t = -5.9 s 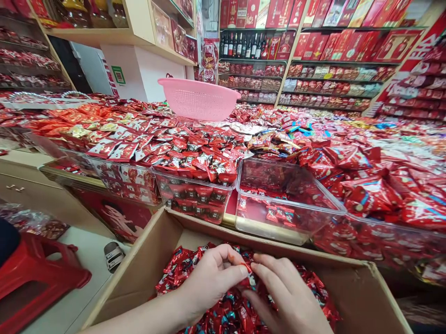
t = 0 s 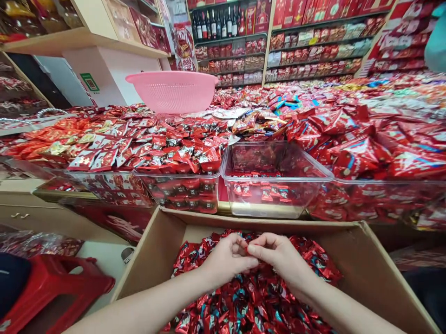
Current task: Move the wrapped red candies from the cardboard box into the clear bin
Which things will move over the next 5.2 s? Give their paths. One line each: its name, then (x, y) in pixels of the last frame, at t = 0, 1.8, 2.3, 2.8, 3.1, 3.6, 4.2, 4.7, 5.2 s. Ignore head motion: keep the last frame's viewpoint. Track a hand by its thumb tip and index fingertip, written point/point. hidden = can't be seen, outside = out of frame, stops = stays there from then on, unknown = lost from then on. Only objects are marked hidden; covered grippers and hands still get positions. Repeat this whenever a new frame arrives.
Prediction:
red and blue wrapped candy: (246, 250) hidden (257, 176) hidden hidden hidden hidden hidden hidden
left hand: (260, 259)/(247, 248) (242, 302)/(254, 289) (239, 298)/(246, 284) (236, 297)/(243, 280) (237, 298)/(243, 281) (238, 304)/(246, 277) (233, 297)/(236, 283) (231, 289)/(234, 273) (227, 264)/(230, 257)
right hand: (248, 245)/(251, 249) (260, 199)/(261, 189) (262, 191)/(262, 188) (253, 195)/(260, 189) (253, 191)/(254, 187) (257, 187)/(252, 190) (269, 189)/(272, 188) (260, 188)/(261, 190) (257, 275)/(258, 286)

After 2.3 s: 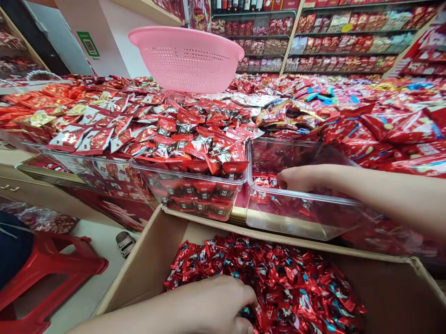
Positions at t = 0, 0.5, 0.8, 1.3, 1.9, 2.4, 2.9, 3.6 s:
left hand: outside/(259, 314) outside/(254, 306) outside/(253, 307) outside/(255, 299) (240, 323)/(242, 304) (238, 313)/(241, 292) (233, 279)/(236, 269) (278, 301)/(269, 259)
right hand: (285, 200)/(285, 197) (275, 205)/(282, 197) (274, 200)/(275, 194) (280, 196)/(273, 199) (295, 200)/(299, 199) (282, 197)/(283, 198) (294, 332)/outside (278, 276)/(279, 285)

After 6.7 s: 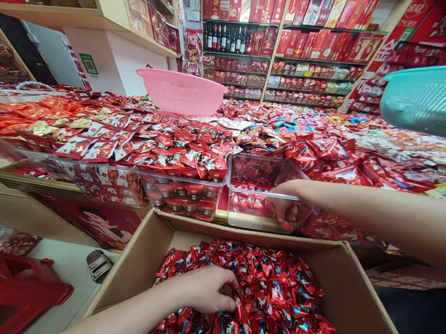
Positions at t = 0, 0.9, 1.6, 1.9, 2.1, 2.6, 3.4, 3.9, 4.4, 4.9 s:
red and blue wrapped candy: hidden hidden (254, 281) (261, 260) (259, 261) (268, 261) (262, 260) (259, 262) (245, 233) (233, 211)
red and blue wrapped candy: hidden hidden hidden (244, 253) (248, 253) (248, 261) (250, 273) hidden hidden hidden
left hand: (233, 310)/(238, 294) (225, 276)/(232, 273) (254, 287)/(260, 280) (238, 258)/(241, 241) (241, 271)/(246, 250) (251, 261)/(245, 252) (262, 284)/(249, 267) (252, 259)/(246, 254) (235, 253)/(234, 244) (227, 277)/(233, 249)
right hand: (283, 223)/(279, 217) (255, 278)/(255, 284) (256, 271)/(247, 257) (257, 269)/(254, 244) (255, 271)/(254, 254) (260, 266)/(260, 253) (258, 263)/(256, 250) (260, 269)/(262, 258) unknown

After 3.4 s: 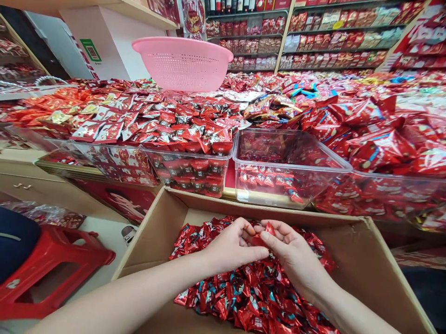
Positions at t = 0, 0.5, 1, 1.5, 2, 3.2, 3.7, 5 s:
red and blue wrapped candy: (269, 231) (265, 232) (251, 206) (240, 186) (241, 192) stops
red and blue wrapped candy: (256, 241) hidden hidden hidden (240, 234) (253, 225) hidden hidden
left hand: (267, 251)/(255, 236) (256, 229)/(252, 225) (239, 223)/(240, 215) (233, 244)/(239, 221) (244, 242)/(241, 223) (240, 216)/(236, 214) (245, 233)/(244, 225) unknown

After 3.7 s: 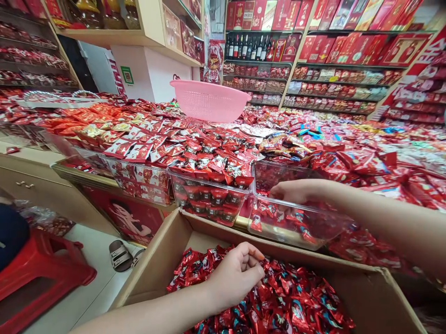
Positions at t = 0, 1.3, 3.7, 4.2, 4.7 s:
right hand: (279, 211)/(275, 205) (277, 191)/(275, 189) unknown

